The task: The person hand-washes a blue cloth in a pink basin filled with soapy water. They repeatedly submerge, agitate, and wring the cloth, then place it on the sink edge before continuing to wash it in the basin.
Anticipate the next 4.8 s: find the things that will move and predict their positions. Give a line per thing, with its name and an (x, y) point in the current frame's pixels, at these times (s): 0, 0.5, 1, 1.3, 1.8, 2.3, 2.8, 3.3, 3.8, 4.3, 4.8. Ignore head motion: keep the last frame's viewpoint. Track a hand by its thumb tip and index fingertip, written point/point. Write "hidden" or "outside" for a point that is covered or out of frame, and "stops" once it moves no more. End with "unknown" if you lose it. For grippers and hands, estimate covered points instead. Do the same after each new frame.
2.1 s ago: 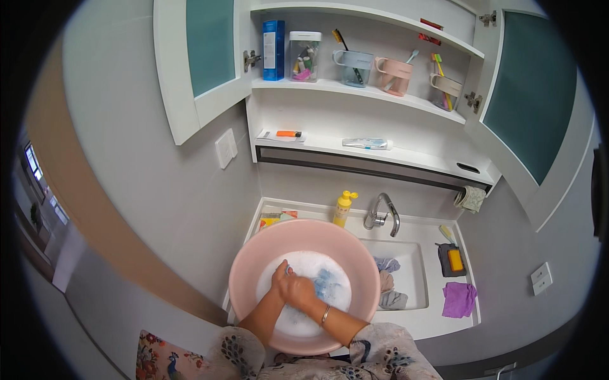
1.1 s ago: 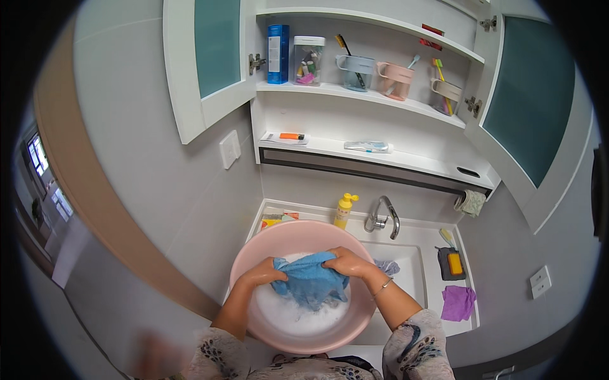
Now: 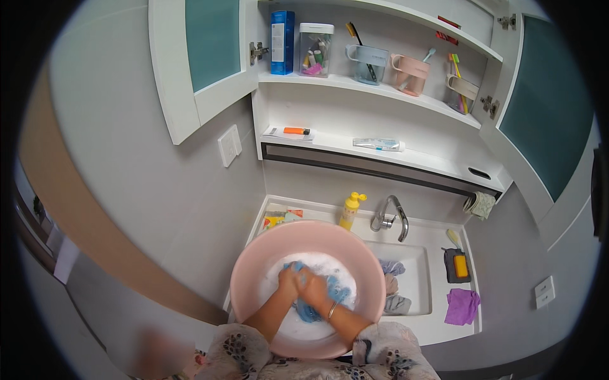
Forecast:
blue cloth: (314, 294) (307, 293) (304, 288) (307, 301) (311, 297) (303, 286) (298, 284) (326, 280) (316, 289) (306, 292) (294, 289)
left hand: (295, 264)/(296, 264) (303, 263)/(306, 266) (291, 274)/(290, 272) (296, 263)/(300, 263) (298, 262)/(304, 264) (291, 261)/(291, 263) (289, 266)/(291, 266) (295, 264)/(303, 267) (308, 263)/(314, 266) (306, 291)/(305, 278) (274, 264)/(279, 263)
right hand: (298, 275)/(301, 275) (309, 262)/(312, 266) (312, 274)/(307, 267) (299, 268)/(303, 271) (311, 263)/(312, 265) (305, 262)/(310, 260) (286, 286)/(285, 280) (301, 270)/(304, 275) (313, 257)/(315, 262) (310, 275)/(306, 267) (324, 290)/(324, 288)

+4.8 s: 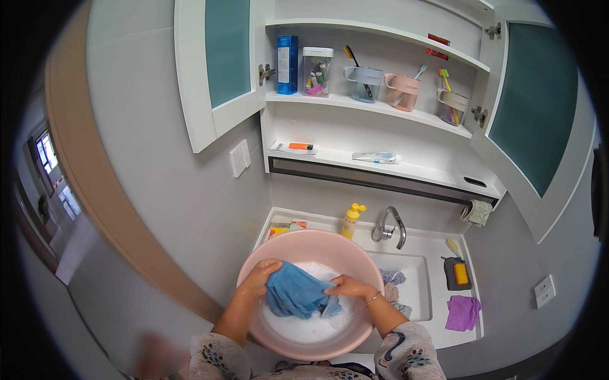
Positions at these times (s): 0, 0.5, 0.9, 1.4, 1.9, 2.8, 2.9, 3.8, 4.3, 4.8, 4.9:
blue cloth: (298, 292) (310, 292) (308, 297) (309, 304) (302, 291) (309, 300) (317, 293) (315, 298) (313, 292) (308, 293) (302, 291)
left hand: (281, 267)/(286, 266) (288, 276)/(284, 272) (288, 277)/(288, 279) (301, 267)/(311, 271) (286, 277)/(287, 277) (306, 270)/(311, 272) (306, 273)/(307, 272) (305, 273)/(313, 276) (300, 269)/(304, 271) (293, 281)/(293, 283) (286, 275)/(290, 278)
right hand: (327, 294)/(327, 292) (330, 262)/(328, 261) (320, 278)/(321, 276) (296, 272)/(300, 277) (315, 281)/(317, 275) (306, 272)/(308, 278) (321, 266)/(320, 272) (310, 267)/(312, 274) (318, 263)/(320, 268) (318, 275)/(319, 273) (309, 275)/(309, 271)

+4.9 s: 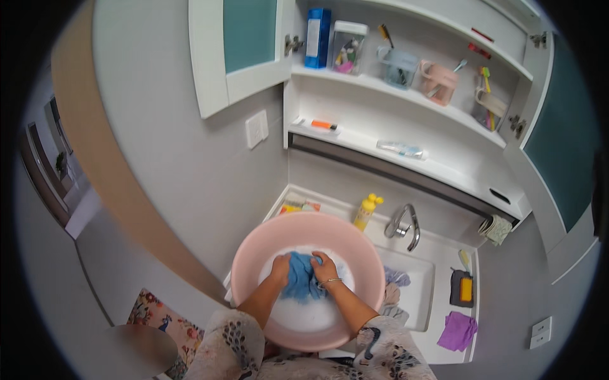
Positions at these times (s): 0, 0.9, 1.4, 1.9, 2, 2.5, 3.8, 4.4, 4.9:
blue cloth: (301, 276) (306, 278) (320, 278) (310, 285) (314, 277) (300, 281) (306, 281) (312, 272) (307, 273)
left hand: (288, 257)/(292, 260) (301, 262)/(300, 262) (300, 253)/(307, 257) (311, 253)/(318, 258) (305, 248)/(311, 250) (294, 256)/(298, 258) (298, 252)/(307, 258) (305, 263)/(308, 259) (292, 259)/(295, 257)
right hand: (310, 260)/(312, 257) (318, 267)/(324, 257) (297, 265)/(298, 268) (314, 255)/(314, 260) (325, 250)/(325, 252) (306, 262)/(304, 255) (305, 253)/(307, 261) (327, 255)/(329, 252) (331, 259)/(332, 242)

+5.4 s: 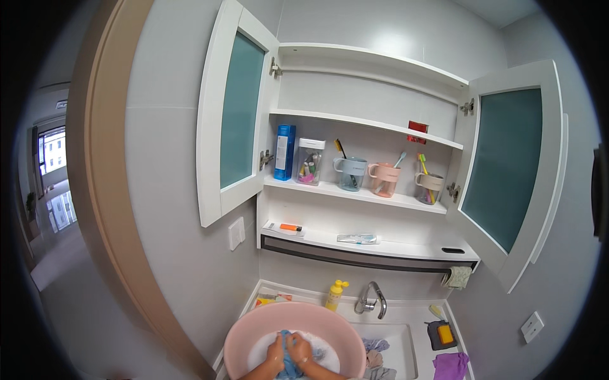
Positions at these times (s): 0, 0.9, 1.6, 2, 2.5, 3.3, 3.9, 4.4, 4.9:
blue cloth: (288, 359) (306, 363) (302, 360) (295, 363) (290, 358) (292, 363) (299, 365) (291, 360) (287, 369)
left hand: (276, 336)/(285, 340) (282, 339)/(296, 343) (296, 340)/(300, 346) (299, 345)/(299, 349) (295, 337)/(298, 339) (287, 360)/(277, 352) (293, 337)/(300, 338) (286, 339)/(286, 341) (285, 339)/(291, 341)
right hand: (287, 338)/(291, 342) (281, 345)/(283, 350) (308, 331)/(310, 339) (301, 342)/(299, 338) (304, 356)/(300, 354) (303, 352)/(308, 348) (298, 333)/(299, 338) (303, 336)/(308, 337) (280, 340)/(280, 341)

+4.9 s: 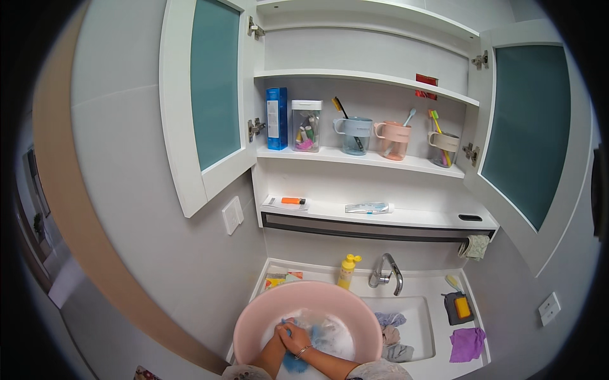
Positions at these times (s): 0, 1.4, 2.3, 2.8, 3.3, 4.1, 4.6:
blue cloth: (297, 353) (305, 347) (306, 348) (307, 343) (309, 343) (305, 359) (297, 344)
left hand: (291, 320)/(298, 321) (294, 318)/(301, 322) (298, 316)/(305, 318) (300, 317)/(303, 317) (301, 341)/(300, 332) (296, 322)/(304, 325) (292, 333)/(289, 331)
right hand: (284, 325)/(285, 325) (310, 306)/(310, 314) (299, 314)/(301, 319) (314, 313)/(318, 312) (332, 324)/(330, 320) (290, 326)/(296, 331) (308, 330)/(312, 323)

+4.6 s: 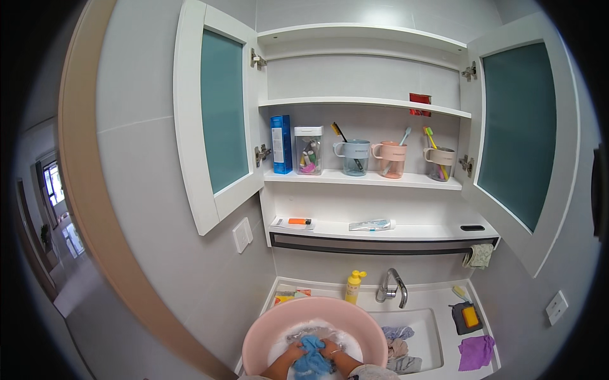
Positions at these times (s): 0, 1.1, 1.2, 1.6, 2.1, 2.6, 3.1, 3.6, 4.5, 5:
left hand: (305, 347)/(302, 345) (303, 328)/(306, 330) (303, 333)/(300, 332) (306, 336)/(311, 338) (308, 329)/(315, 329) (305, 334)/(307, 334) (303, 331)/(311, 333) (314, 330)/(322, 332) (309, 332)/(317, 334) (309, 331)/(315, 334)
right hand: (321, 344)/(326, 337) (325, 325)/(330, 324) (325, 331)/(333, 329) (316, 341)/(321, 336) (307, 332)/(309, 333) (327, 337)/(330, 334) (296, 343)/(299, 340) (311, 330)/(315, 334) (307, 337)/(310, 336) (321, 325)/(323, 330)

